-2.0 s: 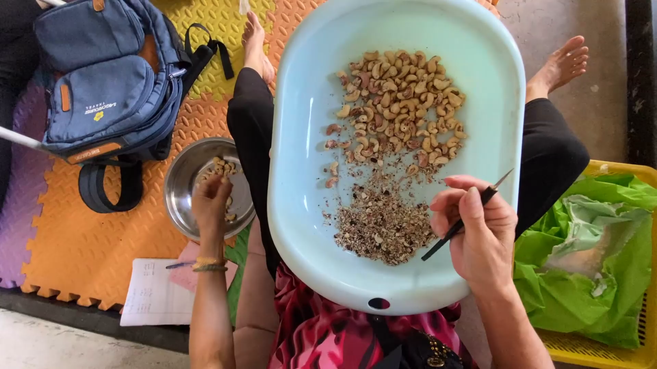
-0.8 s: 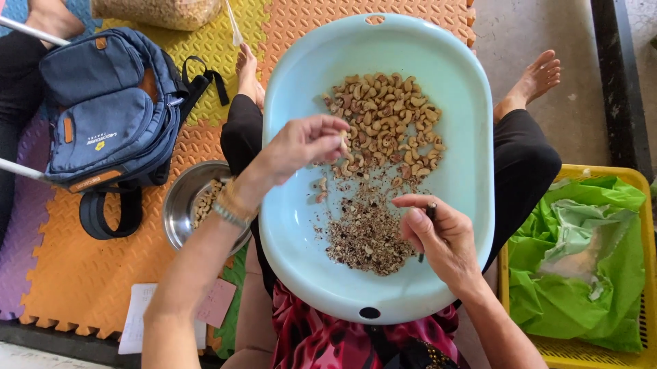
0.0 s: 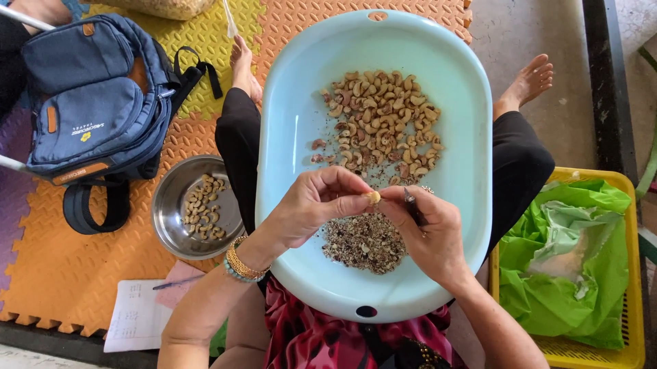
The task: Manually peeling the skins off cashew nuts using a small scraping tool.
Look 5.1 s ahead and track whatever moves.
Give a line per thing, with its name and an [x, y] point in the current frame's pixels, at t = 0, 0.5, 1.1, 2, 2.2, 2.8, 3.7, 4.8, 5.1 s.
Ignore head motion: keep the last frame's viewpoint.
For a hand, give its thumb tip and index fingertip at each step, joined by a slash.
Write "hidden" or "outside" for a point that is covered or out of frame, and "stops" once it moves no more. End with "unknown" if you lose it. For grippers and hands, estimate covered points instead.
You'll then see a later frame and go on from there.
cashew nut: [374, 197] [372, 205] [355, 187] [356, 186] [355, 189] [356, 198] [356, 204] [356, 191] [356, 194]
left hand: [364, 201]/[367, 189] [360, 209]/[366, 195] [347, 193]/[353, 175] [349, 193]/[353, 178] [347, 196]/[351, 182] [348, 205]/[352, 193] [349, 211]/[353, 198] [344, 200]/[351, 188] [345, 201]/[350, 189]
right hand: [384, 205]/[381, 198] [382, 209]/[378, 201] [384, 208]/[374, 191] [384, 206]/[373, 191] [385, 206]/[372, 191] [387, 204]/[376, 191] [389, 201]/[375, 186] [385, 208]/[373, 196] [385, 209]/[373, 195]

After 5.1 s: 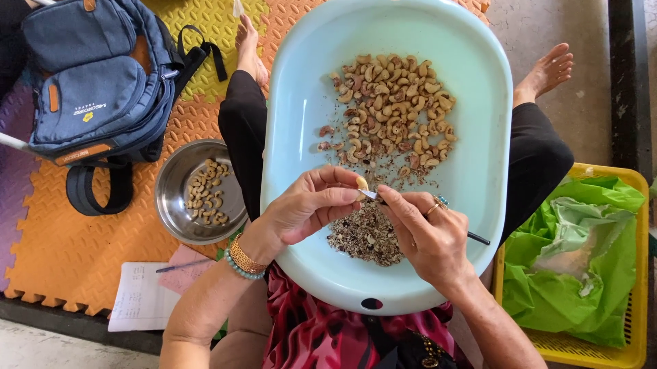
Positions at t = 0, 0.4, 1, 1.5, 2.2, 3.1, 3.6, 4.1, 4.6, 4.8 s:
cashew nut: [361, 184] [364, 193] [366, 201] [366, 199] [370, 207] [358, 194] [355, 187] [355, 189] [352, 193] [348, 212]
left hand: [350, 192]/[356, 179] [354, 198]/[363, 180] [352, 206]/[362, 191] [364, 207]/[366, 190] [362, 212]/[366, 197] [359, 200]/[364, 174] [356, 197]/[359, 175] [357, 202]/[360, 175] [349, 206]/[357, 182] [344, 225]/[353, 199]

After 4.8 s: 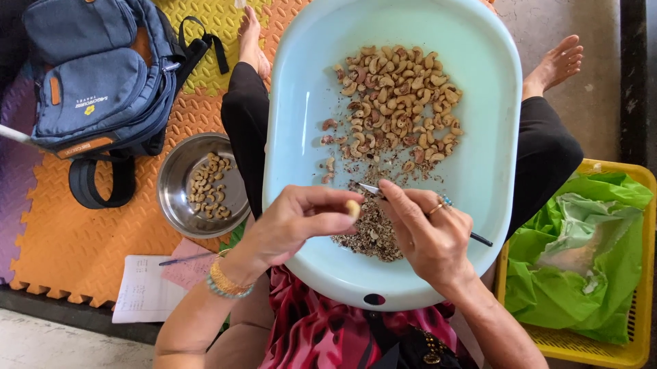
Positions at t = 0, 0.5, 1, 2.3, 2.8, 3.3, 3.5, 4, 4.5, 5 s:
small black-handled scraping knife: [425, 214] [433, 215] [450, 211] [441, 205] [432, 217] stops
cashew nut: hidden hidden hidden [376, 167] [374, 175] [376, 178] [376, 180] [373, 181] stops
left hand: [348, 222]/[358, 196] [223, 182]/[212, 177] [255, 129]/[259, 110] [373, 179]/[384, 158] [367, 185]/[378, 161] [370, 191]/[381, 162] [370, 192]/[381, 165] [367, 196]/[377, 169] [366, 194]/[372, 169] [363, 197]/[369, 172]
right hand: [395, 197]/[381, 181] [402, 196]/[396, 182] [423, 193]/[419, 180] [425, 193]/[419, 179] [401, 202]/[394, 189] [401, 203]/[392, 188] [402, 205]/[394, 190] [403, 203]/[393, 188] [402, 201]/[390, 186] [400, 199]/[388, 184]

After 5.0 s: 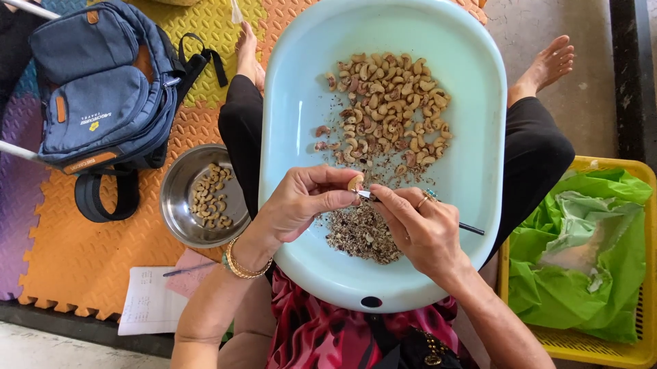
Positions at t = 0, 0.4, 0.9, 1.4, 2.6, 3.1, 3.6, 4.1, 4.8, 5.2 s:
left hand: [350, 198]/[356, 174] [349, 196]/[354, 174] [349, 197]/[354, 175] [355, 196]/[357, 175] [353, 192]/[356, 175] [342, 188]/[347, 174] stops

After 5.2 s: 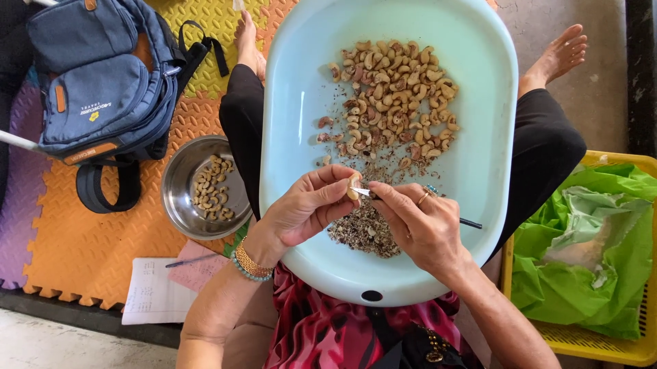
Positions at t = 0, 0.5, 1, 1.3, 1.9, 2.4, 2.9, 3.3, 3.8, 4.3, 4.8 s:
small black-handled scraping knife: [417, 207] [416, 205] [416, 209] [416, 210] [415, 209] [416, 210] [401, 219] [406, 223] [425, 222] [429, 220] [406, 204]
cashew nut: [354, 186] [355, 187] [354, 184] [352, 184] [353, 188] [356, 189] [332, 206] [344, 211] [352, 195] [351, 197] [348, 185]
left hand: [340, 183]/[351, 176] [344, 184]/[355, 175] [347, 189]/[354, 169] [347, 193]/[353, 169] [352, 199]/[356, 176] [354, 204]/[357, 178] [333, 218]/[334, 197] [340, 229]/[346, 203] [347, 213]/[353, 191] [348, 215]/[355, 192] [343, 197]/[347, 178]
right hand: [384, 196]/[371, 182] [386, 192]/[375, 180] [383, 200]/[372, 188] [381, 199]/[371, 189] [381, 199]/[369, 187] [381, 202]/[371, 189] [361, 213]/[344, 202] [365, 222]/[358, 208] [388, 203]/[373, 194] [395, 202]/[394, 190] [379, 203]/[371, 183]

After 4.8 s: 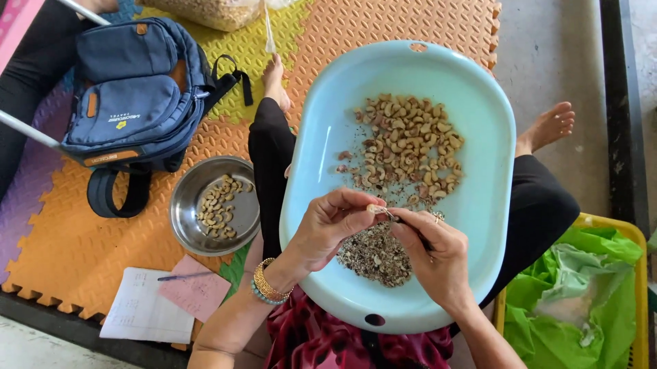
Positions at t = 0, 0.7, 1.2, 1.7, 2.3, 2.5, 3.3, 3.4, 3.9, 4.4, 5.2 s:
small black-handled scraping knife: [421, 234] [423, 246] [423, 248] [425, 251] [431, 251] [432, 253] [433, 251] [433, 251] [449, 246] [437, 251] [437, 250]
cashew nut: [374, 210] [383, 221] [382, 212] [380, 222] [385, 220] [384, 218] [382, 224] [381, 224] [381, 233] [380, 220] [379, 220]
left hand: [368, 220]/[373, 204] [378, 240]/[377, 221] [377, 226]/[384, 200] [376, 238]/[384, 217] [379, 236]/[388, 207] [377, 237]/[387, 207] [379, 240]/[383, 216] [378, 241]/[382, 217] [379, 250]/[381, 226] [378, 234]/[379, 212] [380, 236]/[377, 217]
right hand: [396, 230]/[391, 212] [397, 238]/[393, 217] [395, 240]/[391, 219] [395, 244]/[387, 223] [399, 243]/[394, 225] [401, 246]/[393, 227] [400, 242]/[391, 227] [401, 241]/[391, 226] [414, 231]/[402, 217] [403, 239]/[394, 225] [406, 234]/[395, 221]

